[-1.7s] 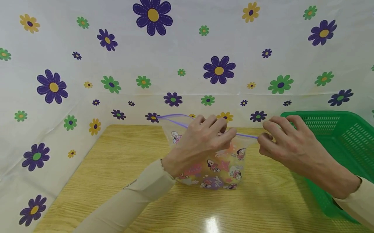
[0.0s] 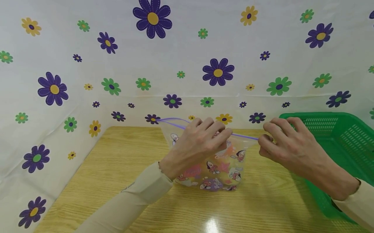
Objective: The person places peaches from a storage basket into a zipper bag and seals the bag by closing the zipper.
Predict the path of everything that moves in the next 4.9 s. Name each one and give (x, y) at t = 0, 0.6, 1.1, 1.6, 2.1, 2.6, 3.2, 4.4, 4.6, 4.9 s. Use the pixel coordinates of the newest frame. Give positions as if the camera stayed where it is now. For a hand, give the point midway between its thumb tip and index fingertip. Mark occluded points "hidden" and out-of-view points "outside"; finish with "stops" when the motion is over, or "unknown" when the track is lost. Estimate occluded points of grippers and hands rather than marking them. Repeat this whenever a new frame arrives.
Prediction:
left hand: (220, 135) (218, 134) (217, 134) (215, 134) (213, 133) (211, 133) (209, 133) (204, 130) stops

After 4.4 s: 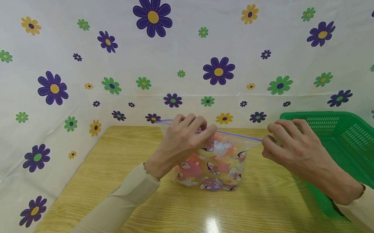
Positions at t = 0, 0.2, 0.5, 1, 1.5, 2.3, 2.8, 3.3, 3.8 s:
left hand: (205, 129) (204, 129) (203, 129) (201, 129) (199, 129) (196, 129) (193, 133) (190, 132) (192, 129)

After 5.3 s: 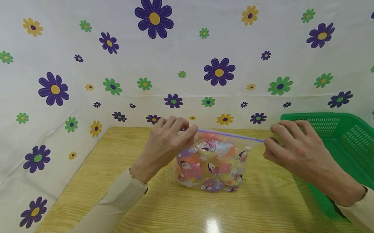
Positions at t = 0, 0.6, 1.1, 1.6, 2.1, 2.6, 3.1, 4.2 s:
left hand: (187, 130) (187, 130) (186, 130) (183, 130) (183, 131) (182, 131) (181, 131) (179, 131)
right hand: (259, 143) (253, 135) (256, 140) (254, 139) (254, 140) (255, 140) stops

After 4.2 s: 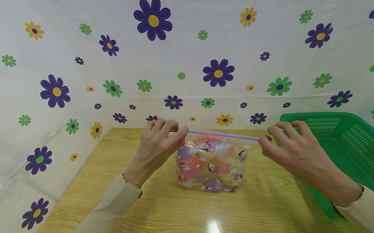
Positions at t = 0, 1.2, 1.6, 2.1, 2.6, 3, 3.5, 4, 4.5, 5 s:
left hand: (178, 132) (177, 133) (176, 133) (174, 133) (171, 131) (169, 131) (167, 131) (164, 130) stops

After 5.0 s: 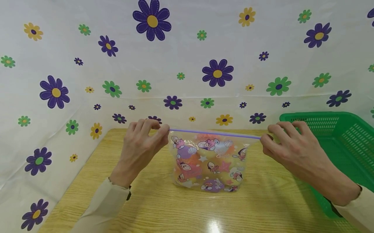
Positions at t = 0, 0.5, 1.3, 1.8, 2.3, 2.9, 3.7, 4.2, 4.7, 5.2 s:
cartoon-printed zipper bag of peaches: (210, 160) (210, 160) (210, 160) (209, 158) (209, 155) (208, 153) (210, 150) (212, 158) (215, 160) (215, 159)
left hand: (163, 130) (161, 130) (160, 129) (161, 127) (164, 125) (158, 136) (175, 151) (180, 163) (180, 164) unknown

